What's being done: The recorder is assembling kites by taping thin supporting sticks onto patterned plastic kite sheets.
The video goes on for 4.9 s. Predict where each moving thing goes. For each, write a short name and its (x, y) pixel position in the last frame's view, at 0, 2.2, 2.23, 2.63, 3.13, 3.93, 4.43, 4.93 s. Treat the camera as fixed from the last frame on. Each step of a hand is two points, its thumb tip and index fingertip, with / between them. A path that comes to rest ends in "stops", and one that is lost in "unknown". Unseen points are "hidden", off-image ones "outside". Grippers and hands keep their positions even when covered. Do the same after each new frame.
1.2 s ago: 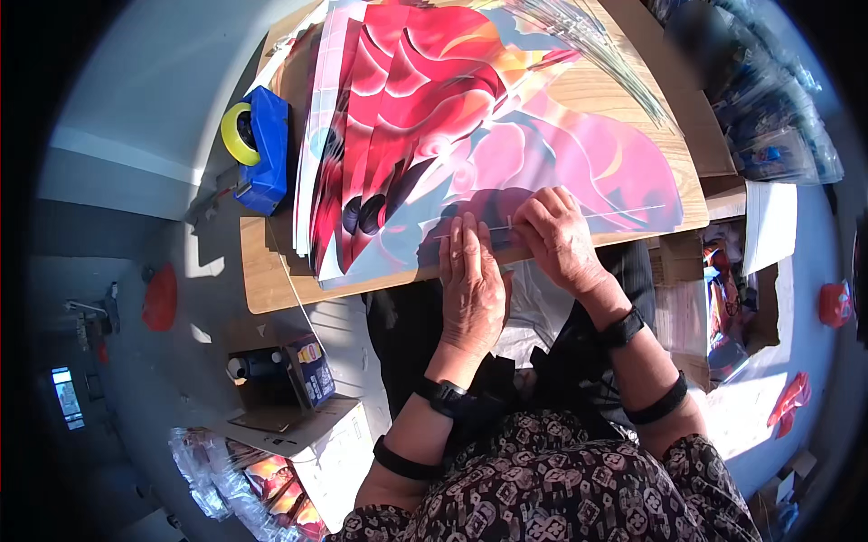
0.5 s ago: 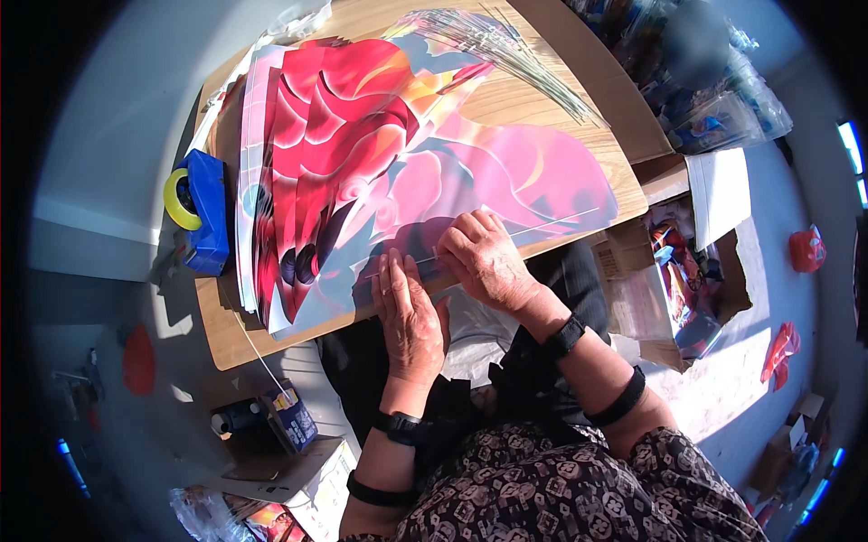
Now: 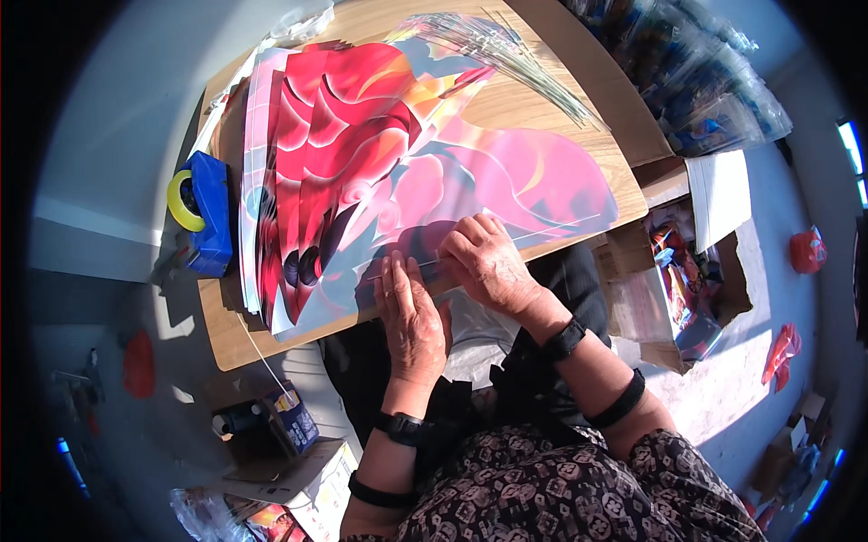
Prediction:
thin bamboo stick: (263, 358) (241, 317) (241, 319) (252, 330) (238, 313) (272, 346) stops
long strip of clear tape: hidden hidden hidden (239, 352) (262, 369) (241, 356) (262, 357) (266, 358)
left hand: (439, 300)/(407, 261) (206, 227)/(203, 240) (203, 226)/(201, 240) (278, 413)/(283, 425) (294, 468)/(296, 473) (312, 467)/(308, 469) (333, 465)/(329, 468) (332, 462)/(329, 461)
right hand: (450, 260)/(451, 254) (288, 370)/(294, 376) (287, 370)/(293, 376) (287, 362)/(293, 368) (273, 333)/(275, 333) (214, 245)/(219, 253) (226, 258)/(229, 269) (220, 252)/(222, 250)

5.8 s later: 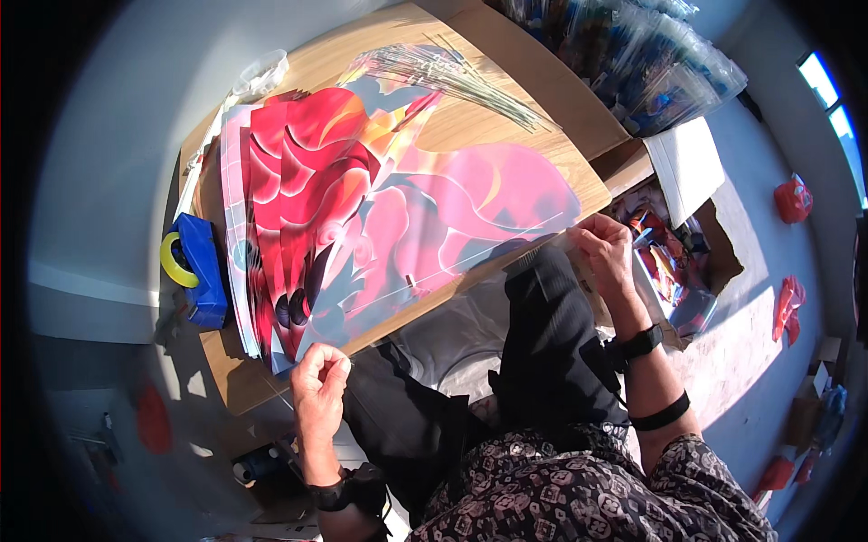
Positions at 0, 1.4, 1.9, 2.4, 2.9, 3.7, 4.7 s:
long strip of clear tape: (461, 298) (456, 265) (456, 265) (456, 265) (455, 266) (453, 266) (440, 272)
left hand: (346, 359)/(343, 366) (349, 311)/(349, 311) (347, 309)/(348, 308) (350, 312)/(344, 313) (347, 317)/(335, 319) (390, 338)/(340, 307) (192, 301)/(196, 304)
right hand: (571, 233)/(575, 236) (565, 208)/(576, 213) (565, 207)/(576, 212) (565, 207)/(577, 213) (570, 204)/(586, 210) (569, 254)/(571, 188) (453, 246)/(451, 230)

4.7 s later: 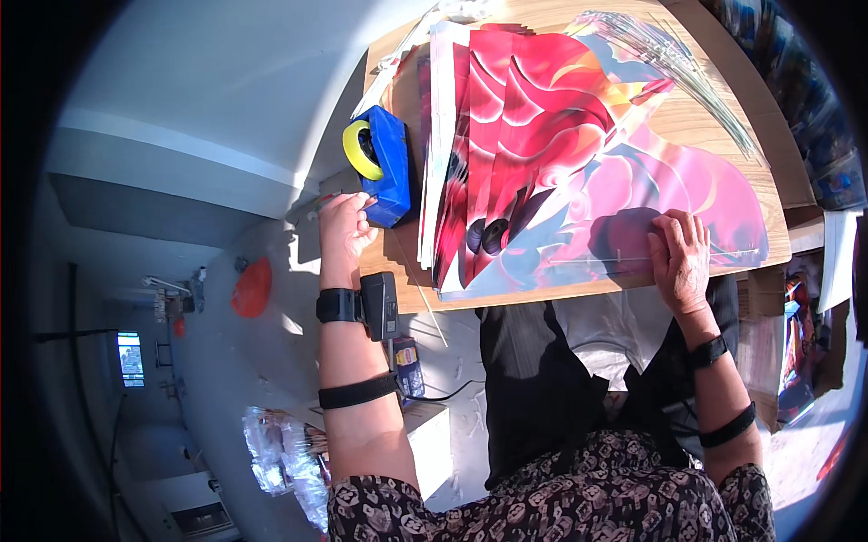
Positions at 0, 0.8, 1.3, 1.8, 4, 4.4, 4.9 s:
short piece of clear tape: hidden (372, 209) (522, 259) (545, 252) hidden hidden hidden
left hand: (365, 192)/(368, 197) (372, 212)/(371, 218) (516, 259)/(509, 261) (539, 260)/(531, 257) (363, 208)/(360, 214) (393, 221)/(393, 225) (366, 189)/(354, 183)

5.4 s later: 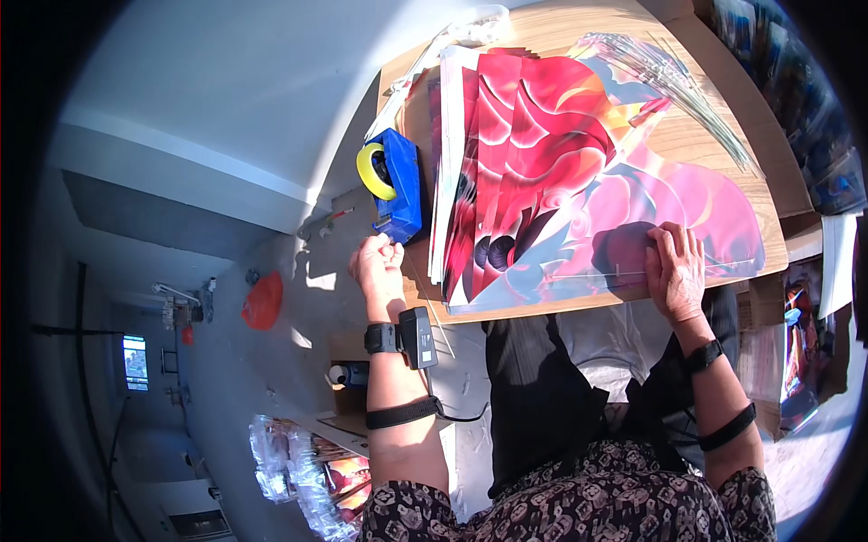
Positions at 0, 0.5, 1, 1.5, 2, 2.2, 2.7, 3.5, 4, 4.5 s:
short piece of clear tape: (385, 236) (409, 259) (600, 265) (606, 257) (601, 260) (589, 263) (578, 267) (590, 272) (602, 301) (615, 300)
left hand: (382, 233)/(374, 238) (416, 255)/(403, 257) (604, 269)/(595, 258) (609, 258)/(604, 255) (616, 266)/(606, 246) (591, 263)/(588, 251) (567, 251)/(591, 275) (598, 272)/(597, 280) (600, 301)/(607, 298) (608, 293)/(609, 290)

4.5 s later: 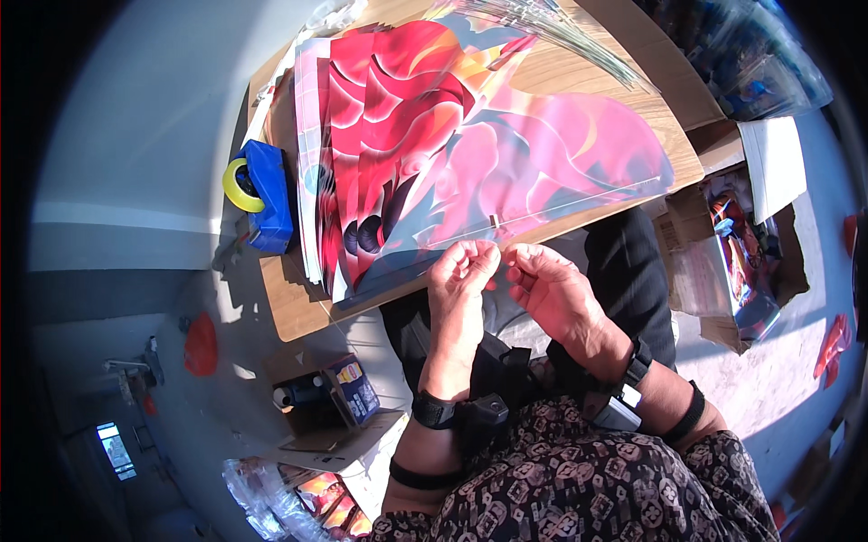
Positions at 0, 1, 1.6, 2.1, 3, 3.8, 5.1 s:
pink and red patterned kite sheet: (509, 165) (509, 165) (509, 165) (509, 165) (509, 165) (521, 159) (397, 121)
thin bamboo stick: (545, 211) (545, 211) (545, 211) (545, 211) (545, 211) (542, 192) hidden
long strip of clear tape: (545, 211) (545, 211) (545, 211) (545, 211) (545, 211) (540, 193) hidden
short piece of clear tape: (502, 253) (497, 229) (489, 228) (488, 227) (492, 227) hidden hidden
left hand: (488, 249)/(491, 245) (479, 219)/(474, 218) (480, 220)/(474, 216) (475, 223)/(466, 200) (472, 273)/(436, 225) (469, 265)/(434, 222) (367, 182)/(355, 187)
right hand: (528, 251)/(516, 250) (529, 269)/(516, 245) (516, 269)/(495, 240) (519, 267)/(498, 236) (590, 231)/(599, 180) (641, 144)/(647, 141) (584, 54)/(587, 56)

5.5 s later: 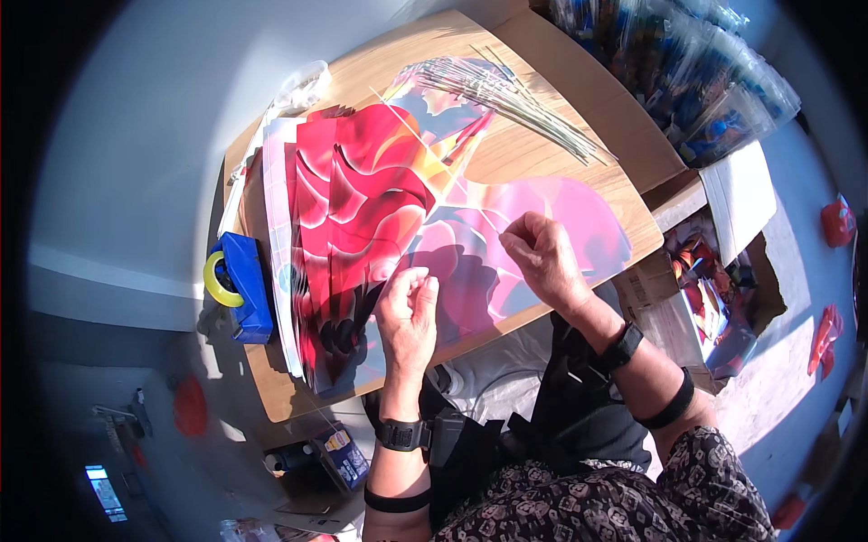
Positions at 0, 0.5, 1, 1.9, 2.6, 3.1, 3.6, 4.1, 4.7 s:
thin bamboo stick: (448, 173) (482, 262) (488, 309) (474, 314) (502, 304) stops
left hand: (431, 281)/(425, 272) (449, 337)/(448, 334) (427, 340)/(429, 335) (431, 337)/(430, 327) (481, 351)/(451, 318) (481, 353)/(451, 320) (480, 354)/(449, 321) (478, 353)/(448, 319) (472, 355)/(447, 320)
right hand: (503, 238)/(509, 245) (512, 315)/(517, 305) (512, 307)/(511, 295) (475, 318)/(478, 309) (508, 299)/(511, 297) (518, 292)/(521, 292) (508, 298)/(511, 294) (474, 315)/(475, 304) (472, 317)/(473, 309)

